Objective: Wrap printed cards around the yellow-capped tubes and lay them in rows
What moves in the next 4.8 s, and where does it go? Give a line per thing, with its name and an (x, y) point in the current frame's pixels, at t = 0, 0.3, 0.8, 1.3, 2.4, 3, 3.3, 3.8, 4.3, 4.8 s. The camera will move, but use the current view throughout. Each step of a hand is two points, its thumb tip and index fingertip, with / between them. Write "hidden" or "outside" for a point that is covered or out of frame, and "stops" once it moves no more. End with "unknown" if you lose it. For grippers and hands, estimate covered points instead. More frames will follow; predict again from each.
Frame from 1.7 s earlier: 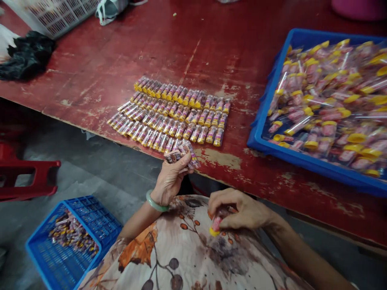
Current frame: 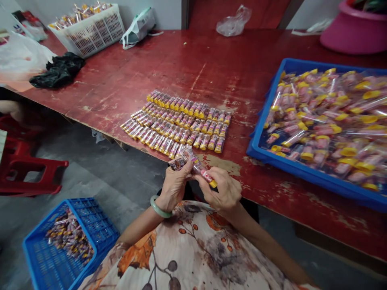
stack of printed card sleeves: (178, 161) (180, 161) (191, 166) (193, 169) (196, 172) (198, 173) (199, 173) (199, 171) (206, 178) (206, 176)
yellow-capped tube: (204, 174) (200, 167) (208, 166) (211, 168) (214, 169) (216, 170) (216, 169) (218, 169) (227, 180) (228, 177)
left hand: (193, 161)/(192, 161) (197, 162)/(194, 162) (211, 173)/(207, 173) (213, 176)/(210, 175) (215, 179)/(214, 178) (216, 180)/(214, 179) (217, 181)/(215, 180) (214, 178)/(216, 181) (222, 186)/(222, 190) (223, 183)/(225, 186)
right hand: (199, 177)/(207, 174) (198, 178)/(201, 169) (215, 179)/(215, 173) (219, 180)/(215, 176) (219, 185)/(213, 180) (221, 185)/(218, 183) (221, 186)/(218, 184) (219, 191)/(225, 184) (231, 174)/(235, 162) (234, 171)/(237, 162)

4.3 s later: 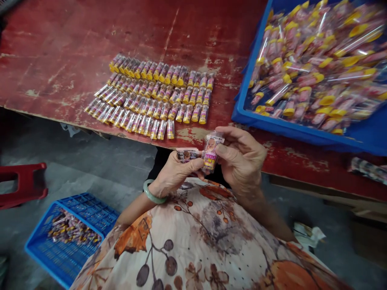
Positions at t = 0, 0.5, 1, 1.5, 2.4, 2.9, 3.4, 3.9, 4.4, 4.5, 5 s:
stack of printed card sleeves: (189, 155) (190, 153) (189, 151) (189, 152) (188, 150) (185, 149) (183, 149) (177, 139) (168, 143) (169, 142) (178, 135)
yellow-capped tube: (211, 152) (212, 148) (211, 148) (211, 149) (209, 147) (206, 147) (202, 145) (195, 129) (185, 74) (184, 73) (188, 75)
left hand: (206, 161)/(207, 163) (207, 156)/(210, 159) (204, 151)/(210, 159) (205, 154)/(208, 158) (205, 154)/(206, 158) (203, 154)/(202, 156) (200, 153)/(200, 158) (194, 139)/(193, 142) (173, 135)/(180, 139) (173, 133)/(181, 137) (189, 130)/(189, 132)
right hand: (215, 146)/(218, 131) (218, 141)/(220, 131) (218, 139)/(217, 131) (216, 142)/(216, 131) (213, 140)/(218, 132) (209, 140)/(213, 132) (205, 141)/(210, 132) (195, 124)/(199, 115) (184, 66)/(185, 67) (184, 65)/(187, 68) (247, 68)/(255, 64)

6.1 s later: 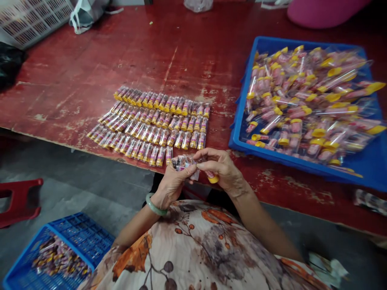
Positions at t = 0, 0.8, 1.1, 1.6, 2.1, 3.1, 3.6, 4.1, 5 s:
stack of printed card sleeves: (183, 164) (170, 163) (170, 161) (172, 165) (169, 166) (178, 175) (180, 177) (180, 178) (180, 171)
yellow-capped tube: (210, 172) (224, 232) (223, 202) (202, 175) (199, 175) (194, 170) (196, 172) (196, 172) (195, 167)
left hand: (198, 165)/(194, 162) (186, 162)/(181, 166) (184, 159)/(180, 161) (184, 160)/(184, 163) (185, 164)/(184, 168) (195, 178)/(192, 182) (198, 183)/(196, 184) (198, 183)/(196, 187) (197, 176)/(191, 178)
right hand: (197, 166)/(195, 159) (216, 221)/(200, 206) (219, 206)/(215, 191) (204, 181)/(201, 173) (197, 181)/(197, 175) (204, 181)/(201, 177) (206, 182)/(200, 184) (207, 185)/(199, 186) (194, 167)/(195, 152)

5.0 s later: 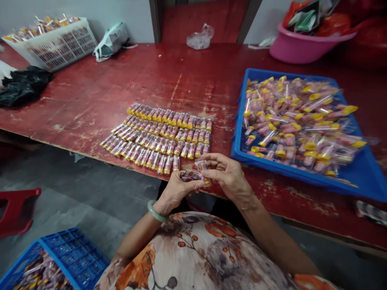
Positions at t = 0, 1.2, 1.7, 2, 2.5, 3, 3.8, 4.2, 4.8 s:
stack of printed card sleeves: (190, 176) (189, 164) (191, 167) (191, 171) (184, 169) (192, 174) (193, 172) (190, 173) (190, 177)
yellow-capped tube: (203, 172) (198, 121) stops
yellow-capped tube: hidden (248, 120) (220, 168) (210, 170) (218, 182) (209, 191) (226, 190) (232, 194) (215, 185)
left hand: (206, 180)/(200, 183) (203, 167)/(199, 164) (205, 168)/(200, 163) (204, 172)/(201, 168) (195, 167)/(190, 162) (203, 173)/(199, 171) (210, 174)/(197, 177) (206, 170)/(196, 179) (206, 174)/(198, 183)
right hand: (203, 171)/(203, 159) (245, 121)/(248, 116) (220, 168)/(214, 158) (203, 169)/(203, 164) (220, 183)/(218, 177) (207, 182)/(208, 182) (225, 185)/(224, 185) (233, 197)/(236, 192) (212, 197)/(223, 190)

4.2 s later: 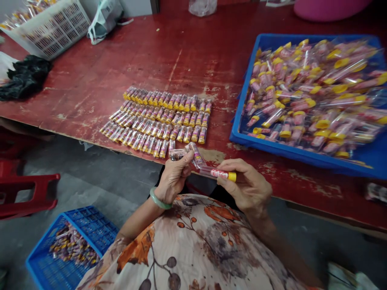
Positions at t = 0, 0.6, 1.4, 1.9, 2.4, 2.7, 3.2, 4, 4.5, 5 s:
stack of printed card sleeves: (180, 155) (178, 158) (187, 164) (187, 166) (187, 164) (184, 157) (180, 153) (181, 156) (181, 157) (168, 145)
yellow-capped tube: (218, 174) (204, 165) (205, 163) (205, 163) (204, 162) (202, 158) (199, 153) (200, 156) (198, 157) (205, 111)
left hand: (194, 151)/(186, 161) (193, 155)/(187, 164) (205, 165)/(198, 172) (206, 166)/(196, 174) (204, 164)/(195, 172) (200, 159)/(193, 166) (194, 153)/(189, 161) (197, 157)/(189, 167) (197, 157)/(192, 165) (178, 140)/(184, 143)
right hand: (219, 177)/(222, 171) (200, 177)/(208, 169) (213, 173)/(209, 172) (212, 175)/(208, 173) (216, 163)/(212, 152) (198, 152)/(198, 141) (200, 166)/(194, 156) (204, 167)/(196, 160) (204, 164)/(200, 153) (203, 105)/(206, 104)

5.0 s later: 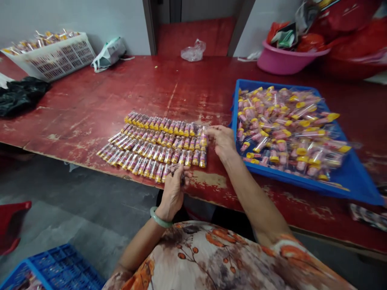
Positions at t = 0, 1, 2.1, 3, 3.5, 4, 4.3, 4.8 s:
stack of printed card sleeves: (175, 171) (192, 175) (193, 173) (198, 178) (204, 177) (229, 177) (230, 189) (228, 192)
yellow-capped tube: (204, 137) (200, 128) stops
yellow-capped tube: hidden (251, 132) (233, 197) (240, 197) (234, 196) (247, 189) (252, 195) (251, 196)
left hand: (186, 166)/(190, 169) (208, 174)/(199, 169) (209, 170)/(202, 167) (211, 175)/(207, 175) (221, 178)/(215, 176) (253, 188)/(242, 179) (254, 198)/(243, 189) (256, 205)/(242, 188)
right hand: (205, 133)/(208, 132) (245, 132)/(244, 134) (237, 201)/(237, 195) (240, 204)/(248, 197) (231, 202)/(234, 199) (259, 212)/(256, 204) (263, 215)/(269, 207) (257, 214)/(262, 211)

